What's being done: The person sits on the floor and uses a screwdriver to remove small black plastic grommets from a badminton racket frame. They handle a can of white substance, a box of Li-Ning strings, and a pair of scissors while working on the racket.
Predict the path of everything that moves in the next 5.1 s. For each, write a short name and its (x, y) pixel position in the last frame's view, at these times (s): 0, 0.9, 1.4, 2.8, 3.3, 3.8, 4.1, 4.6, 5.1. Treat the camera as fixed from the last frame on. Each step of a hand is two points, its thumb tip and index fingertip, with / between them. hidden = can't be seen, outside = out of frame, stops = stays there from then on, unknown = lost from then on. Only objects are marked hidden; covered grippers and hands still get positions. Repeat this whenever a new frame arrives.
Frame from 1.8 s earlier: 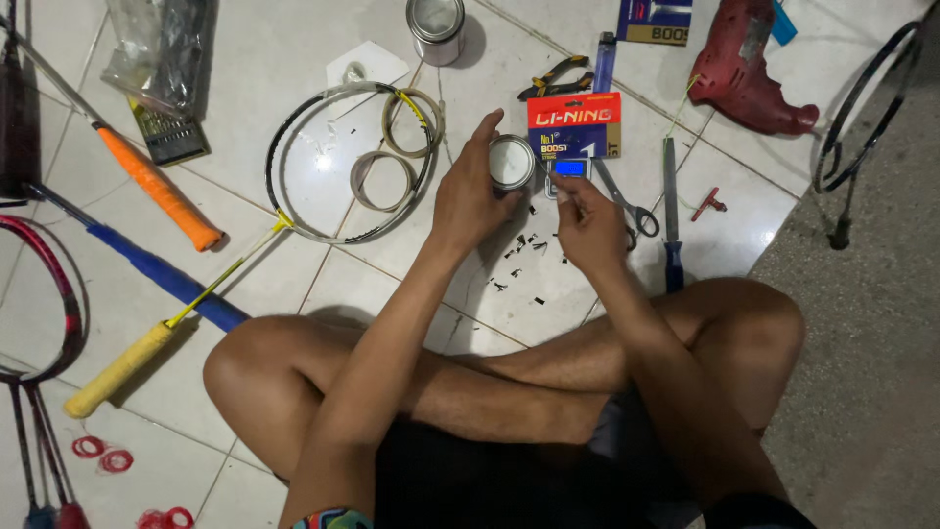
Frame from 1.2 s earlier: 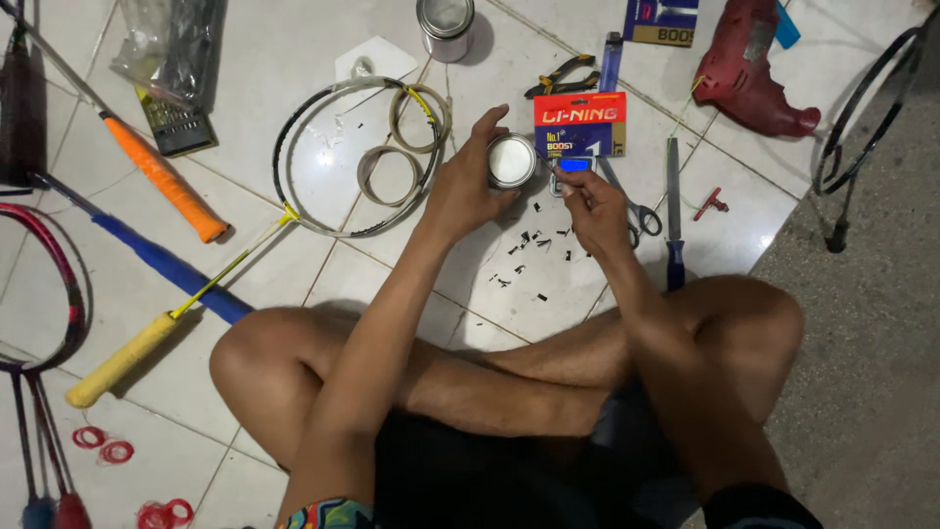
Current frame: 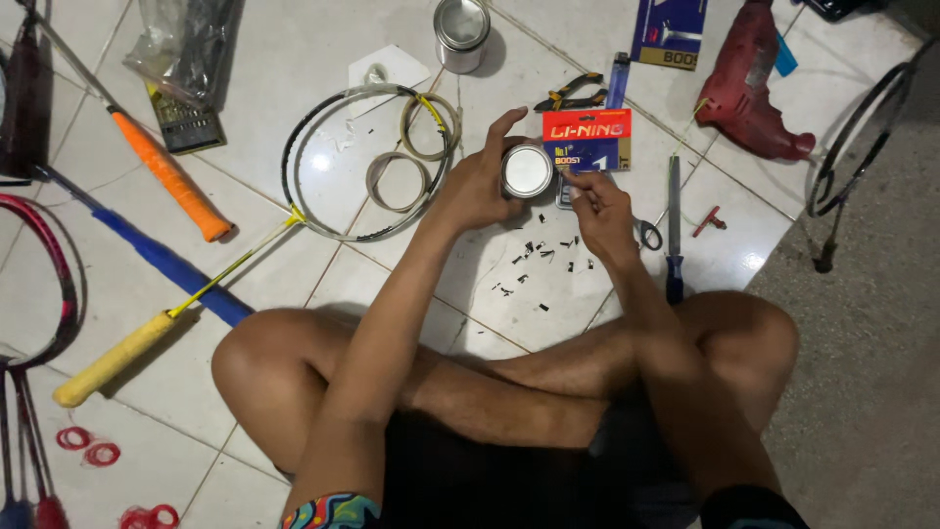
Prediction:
round metal can lid: (526, 169) (541, 168) (492, 153) (491, 155) (494, 154) (494, 150) (495, 148) stops
small screwdriver: (564, 176) (567, 182) (571, 183) (636, 168) (656, 168) (657, 168) (649, 157) (637, 143) (637, 141)
left hand: (514, 208)/(520, 110) (554, 186)/(546, 142) (493, 126)/(484, 114) (491, 115)/(469, 123) (489, 118)/(473, 122) (492, 116)/(473, 121) (491, 118)/(474, 117) (493, 114)/(477, 111) (490, 113)/(476, 109)
right hand: (573, 185)/(562, 172) (581, 194)/(573, 184) (591, 190)/(580, 185) (641, 174)/(639, 169) (658, 169)/(668, 173) (661, 168)/(672, 175) (664, 154)/(685, 155) (652, 140)/(673, 142) (651, 135)/(678, 134)

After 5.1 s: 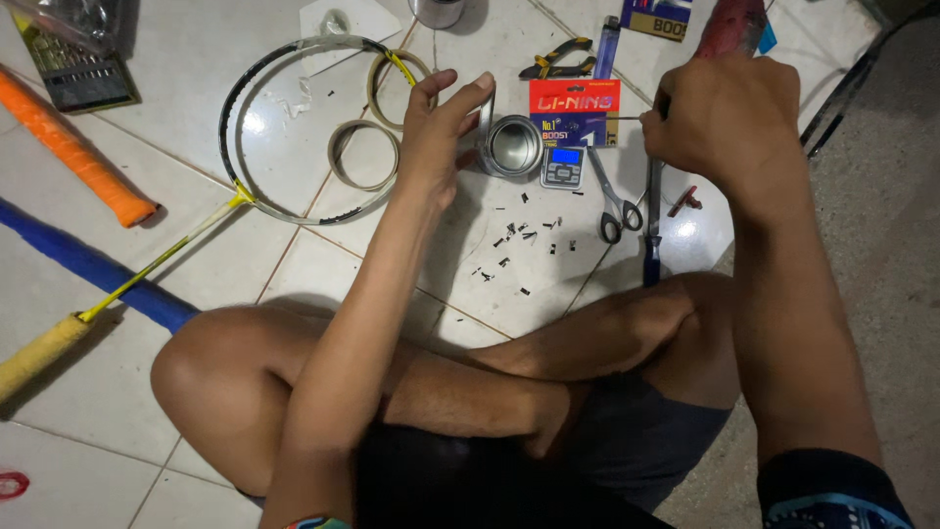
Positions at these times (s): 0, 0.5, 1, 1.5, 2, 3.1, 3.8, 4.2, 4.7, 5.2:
small screwdriver: (634, 119) (591, 137) (568, 163) (562, 169) (628, 147) (638, 146) (556, 182) (573, 185) (579, 176) (606, 166)
right hand: (652, 114)/(676, 114) (605, 138)/(601, 134) (568, 171)/(571, 165) (571, 171)/(577, 174) (638, 152)/(646, 174) (642, 156)/(651, 160) (569, 189)/(574, 195) (587, 191)/(593, 203) (585, 188)/(597, 186) (614, 167)/(616, 169)

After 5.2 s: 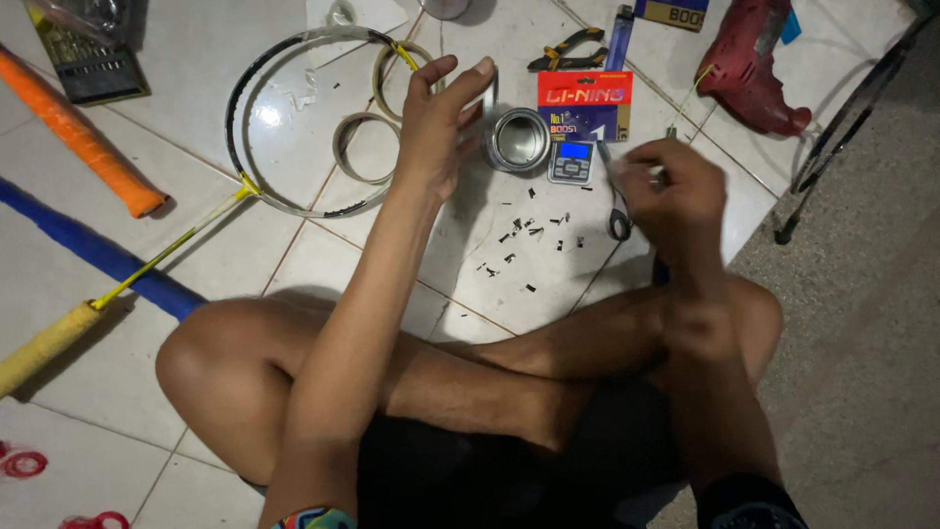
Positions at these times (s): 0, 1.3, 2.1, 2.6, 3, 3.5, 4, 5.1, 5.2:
small screwdriver: (613, 162) (661, 144) (653, 143) (669, 136) (673, 136) (672, 132) (680, 128) (567, 187) (573, 193)
left hand: (484, 66)/(460, 62) (483, 65)/(458, 61) (496, 69)/(468, 63) (501, 79)/(460, 70) (498, 76)/(458, 70) (502, 72)/(463, 66) (502, 73)/(472, 65) (495, 69)/(454, 62) (494, 65)/(454, 59)
right hand: (621, 162)/(623, 165) (661, 149)/(664, 145) (662, 153)/(661, 145) (680, 145)/(677, 140) (682, 143)/(677, 142) (684, 136)/(680, 138) (699, 145)/(686, 139) (576, 194)/(574, 195) (586, 209)/(585, 206)

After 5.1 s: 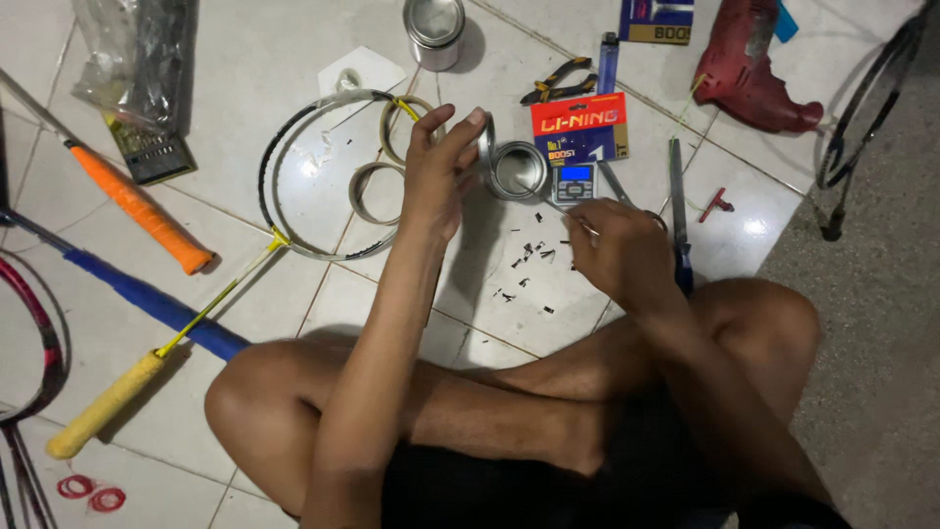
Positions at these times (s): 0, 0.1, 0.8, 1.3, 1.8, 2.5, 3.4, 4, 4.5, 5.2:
round metal can lid: (486, 145) (487, 141) (488, 141) (485, 141) (488, 138) (490, 139) (518, 171) stops
small screwdriver: (564, 212) (570, 217) (538, 204) (550, 221) (551, 217) (550, 224) (585, 153) (556, 163) stops
left hand: (479, 114)/(448, 109) (478, 111)/(448, 107) (479, 115)/(455, 108) (471, 119)/(450, 109) (477, 117)/(453, 104) (479, 118)/(451, 107) (564, 184)/(513, 122) (506, 165)/(501, 150) (506, 163)/(503, 150) (507, 153)/(497, 151)
right hand: (573, 217)/(572, 218) (585, 231)/(584, 228) (552, 216)/(551, 213) (565, 233)/(569, 235) (567, 227)/(576, 240) (567, 245)/(560, 260) (582, 156)/(568, 166) (545, 166)/(531, 150) (540, 171)/(529, 158) (511, 191)/(523, 159)

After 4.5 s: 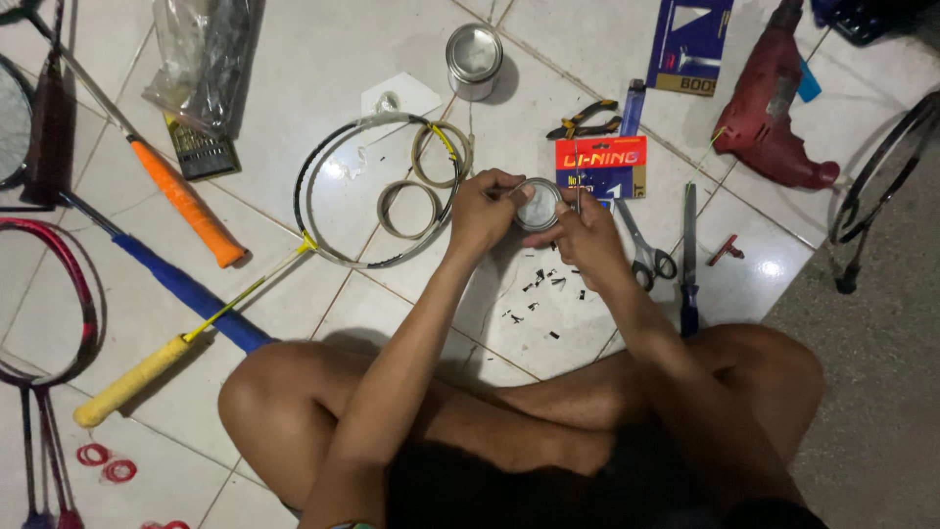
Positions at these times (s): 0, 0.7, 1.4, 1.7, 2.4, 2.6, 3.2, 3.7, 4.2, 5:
small metal can: (538, 207) (539, 207) (511, 117) stops
round metal can lid: (538, 203) (539, 202) (512, 109) stops
small screwdriver: (579, 198) (573, 201) (700, 172) (759, 144) (780, 139) (733, 166) (578, 254) (578, 251) (587, 255) (742, 147)
blue Boost string package card: (689, 47) (689, 47) (689, 47) (692, 36) outside (638, 70) (568, 207) (575, 215) (576, 207) (712, 79)
left hand: (529, 194)/(527, 181) (530, 185)/(522, 182) (514, 130)/(479, 120) (647, 40)/outside (658, 1)/outside (626, 111)/(616, 86) (548, 262)/(550, 242) (551, 261)/(556, 243) (552, 257)/(557, 236) (506, 224)/(510, 208)
right hand: (560, 204)/(552, 191) (531, 220)/(545, 191) (681, 189)/(687, 182) (742, 160)/(736, 164) (758, 155)/(757, 156) (718, 187)/(718, 185) (592, 266)/(594, 276) (595, 259)/(587, 293) (601, 256)/(587, 283) (745, 131)/(728, 141)

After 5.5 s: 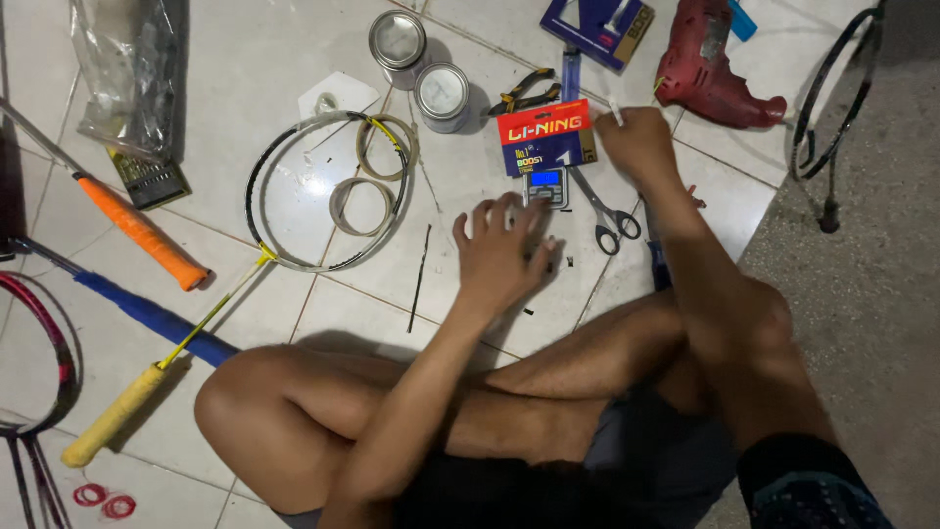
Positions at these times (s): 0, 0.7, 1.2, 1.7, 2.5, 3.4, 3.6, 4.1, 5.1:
small screwdriver: (617, 116) (779, 140) (767, 162) (598, 159) (528, 191) (543, 199) (543, 199) (543, 199) hidden
red and blue Li-Ning string package: (546, 138) (708, 90) (703, 114) (533, 177) (471, 182) stops
digital pocket scale: (545, 188) (545, 161) (538, 15) (529, 25) (511, 45) hidden hidden hidden hidden
black-handled scissors: (607, 215) (607, 215) (607, 215) (607, 215) (607, 215) (607, 215) (607, 215) (601, 224) (518, 206)
thin black strip: (420, 278) (420, 278) (420, 278) (420, 278) hidden (455, 283) (468, 261) (461, 279) (470, 298)
left hand: (549, 246)/(539, 203) (569, 199)/(536, 166) (570, 35)/outside unknown
right hand: (604, 116)/(602, 132) (736, 139)/(730, 145) (732, 156)/(739, 180) (580, 175)/(578, 183) (537, 197)/(536, 192) (481, 236)/(477, 234) (557, 215)/(562, 201) (611, 246)/(623, 239) (489, 242)/(522, 207)

